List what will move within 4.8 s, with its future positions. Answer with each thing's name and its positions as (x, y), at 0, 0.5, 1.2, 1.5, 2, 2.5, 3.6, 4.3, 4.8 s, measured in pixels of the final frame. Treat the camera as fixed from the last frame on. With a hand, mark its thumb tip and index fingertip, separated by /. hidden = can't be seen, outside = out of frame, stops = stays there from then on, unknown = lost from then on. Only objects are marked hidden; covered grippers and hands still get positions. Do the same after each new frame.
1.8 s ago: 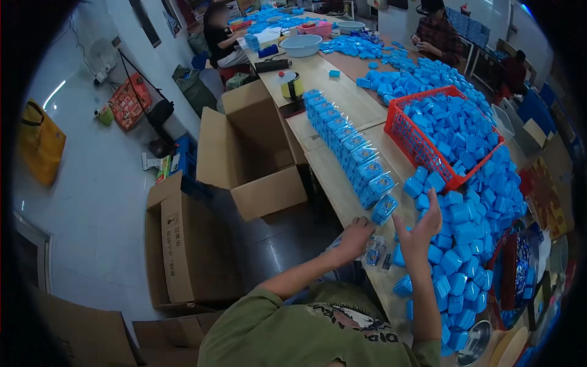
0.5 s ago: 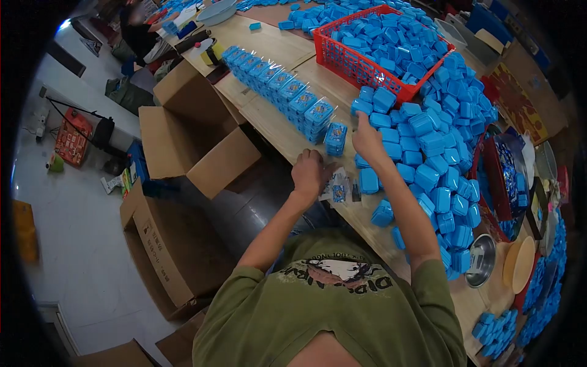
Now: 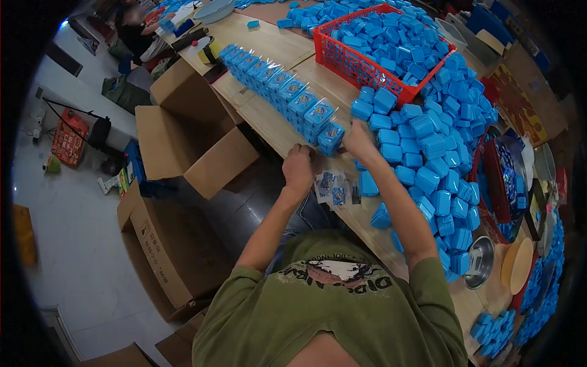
clear printed plastic sleeve: hidden hidden hidden (338, 188) (337, 185) (335, 181) (345, 175) (345, 169) (340, 168)
left hand: (316, 159)/(311, 154) (309, 156)/(304, 153) (326, 182)/(334, 169) (329, 182)/(329, 177) (331, 184)/(329, 179) (331, 186)/(329, 174) (333, 164)/(335, 166) (326, 159)/(332, 165) (320, 158)/(331, 165)
right hand: (348, 137)/(354, 121) (343, 143)/(351, 124) (361, 162)/(369, 130) (363, 167)/(368, 141) (349, 178)/(349, 178) (347, 178)/(346, 178) (356, 174)/(358, 179) (366, 169)/(356, 172) (361, 176)/(351, 167)

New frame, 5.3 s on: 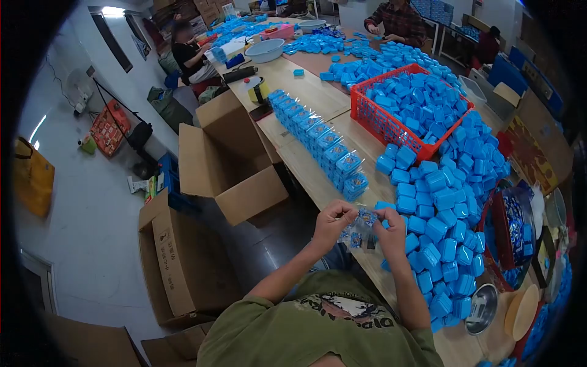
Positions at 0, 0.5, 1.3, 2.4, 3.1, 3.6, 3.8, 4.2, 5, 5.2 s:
clear printed plastic sleeve: (365, 221) (362, 226) (351, 211) (347, 198) (355, 208) (360, 208) (362, 209) (371, 204) stops
stack of small blue plastic boxes: hidden hidden (413, 163) (393, 182) (384, 209) (385, 211) (383, 212) (382, 210) (377, 207) (375, 206)
left hand: (354, 212)/(352, 215) (353, 231)/(351, 229) (342, 212)/(348, 203) (339, 201)/(344, 190) (346, 210)/(351, 196) (348, 211)/(353, 196) (354, 212)/(358, 198) (360, 210)/(355, 188) (373, 208)/(369, 199) (376, 211)/(373, 201)
right hand: (371, 222)/(372, 217) (370, 223)/(372, 218) (405, 156)/(410, 152) (391, 196)/(400, 170) (383, 224)/(388, 199) (384, 226)/(389, 202) (383, 226)/(386, 202) (382, 226)/(385, 201) (383, 226)/(389, 221) (382, 227)/(388, 222)

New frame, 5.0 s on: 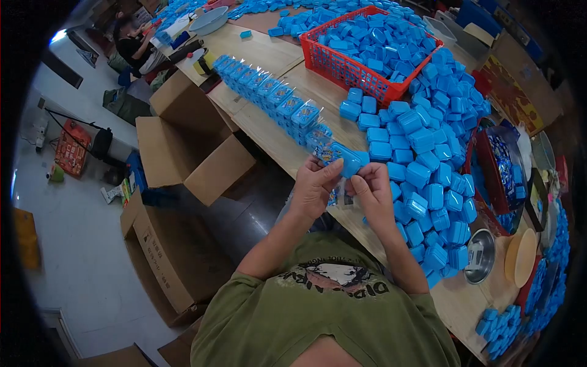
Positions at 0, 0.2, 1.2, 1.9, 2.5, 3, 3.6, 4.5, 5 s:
clear printed plastic sleeve: (334, 157) (336, 158) (334, 171) (325, 129) (319, 126) stops
stack of small blue plastic boxes: (343, 160) (339, 159) (335, 172) (325, 130) (319, 127) stops
clear printed plastic sleeve: hidden hidden hidden (317, 177) (317, 177) (320, 179) (326, 181) (335, 169) (337, 173)
left hand: (338, 161)/(333, 151) (342, 165)/(337, 154) (341, 181)/(344, 169) (296, 172)/(306, 167) (299, 183)/(304, 175) (316, 182)/(309, 167) (320, 180)/(316, 174) (324, 181)/(321, 170) (328, 174)/(328, 174)
right hand: (354, 180)/(361, 174) (352, 182)/(359, 174) (346, 193)/(366, 153) (312, 145)/(345, 103) (303, 141)/(337, 104) (335, 139)/(369, 111) (344, 175)/(345, 156) (347, 169)/(349, 168) (344, 174)/(351, 173)

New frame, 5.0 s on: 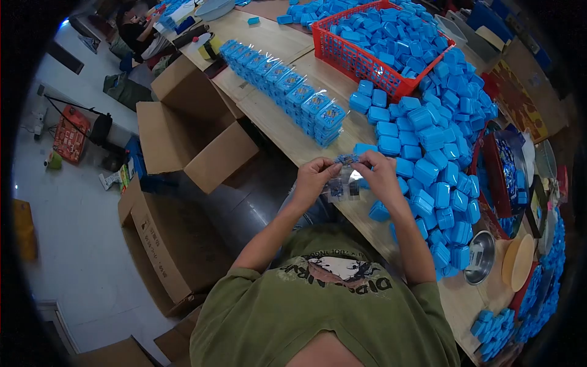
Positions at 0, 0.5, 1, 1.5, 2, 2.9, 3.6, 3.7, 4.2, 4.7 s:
clear printed plastic sleeve: (346, 165) (327, 176) (333, 175) (346, 180) stops
left hand: (337, 166)/(337, 166) (319, 182)/(309, 170) (326, 188)/(316, 168) (343, 197)/(334, 172) (329, 200)/(320, 179) outside (182, 213)/(171, 203) (187, 192)/(179, 184) (202, 101)/(195, 96) (220, 74)/(210, 65)
right hand: (354, 167)/(360, 166) (342, 172)/(344, 170) (350, 172)/(344, 154) (372, 192)/(372, 173) (384, 204)/(388, 194) (284, 230)/(280, 223) (262, 225)/(259, 218) (255, 224)/(252, 216) (227, 206)/(221, 195) (211, 119)/(210, 111)

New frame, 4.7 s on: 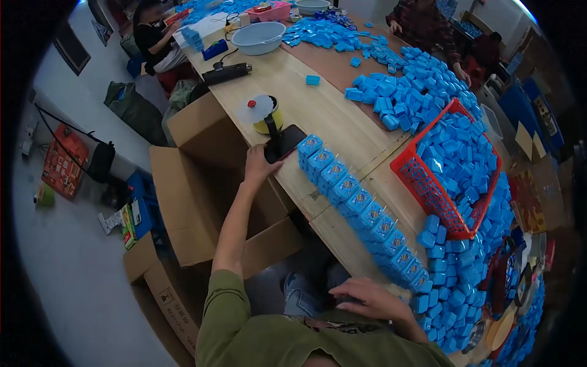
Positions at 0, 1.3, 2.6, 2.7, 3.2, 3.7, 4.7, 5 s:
smartphone in red case: (284, 143) (490, 221) (480, 221) stops
black heat gun: (226, 73) (226, 73) (226, 73) (226, 73) (226, 73) (226, 73) (239, 77) (249, 84)
left hand: (281, 164)/(266, 144) (454, 268)/(450, 248) (212, 285)/(217, 273) (189, 277)/(195, 267) (166, 165)/(164, 148) (194, 98)/(195, 80) (233, 83)/(230, 73) (237, 71)/(239, 67)
right hand: (340, 308)/(332, 293) (485, 215)/(501, 213) (391, 198)/(419, 177) (347, 208)/(371, 182) (270, 230)/(268, 221) (284, 254)/(288, 246) (259, 277)/(266, 276) (259, 266)/(267, 265)

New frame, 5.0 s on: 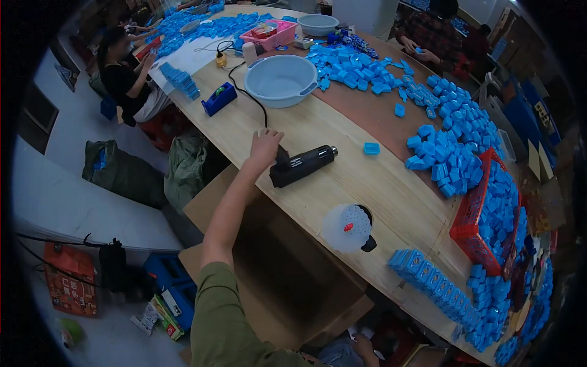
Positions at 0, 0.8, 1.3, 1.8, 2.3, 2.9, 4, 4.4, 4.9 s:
black heat gun: (301, 165) (291, 135) outside hidden hidden hidden (394, 327) (396, 326) (417, 345)
left hand: (282, 149)/(280, 140) (270, 149)/(270, 140) (197, 10)/(186, 12) unknown
right hand: (349, 341)/(353, 336) (348, 348)/(352, 342) (352, 348)/(357, 344) (358, 351)/(362, 345) (356, 358)/(359, 351) outside/(389, 361) outside/(391, 360) (334, 364)/(362, 332) (358, 354)/(381, 331)

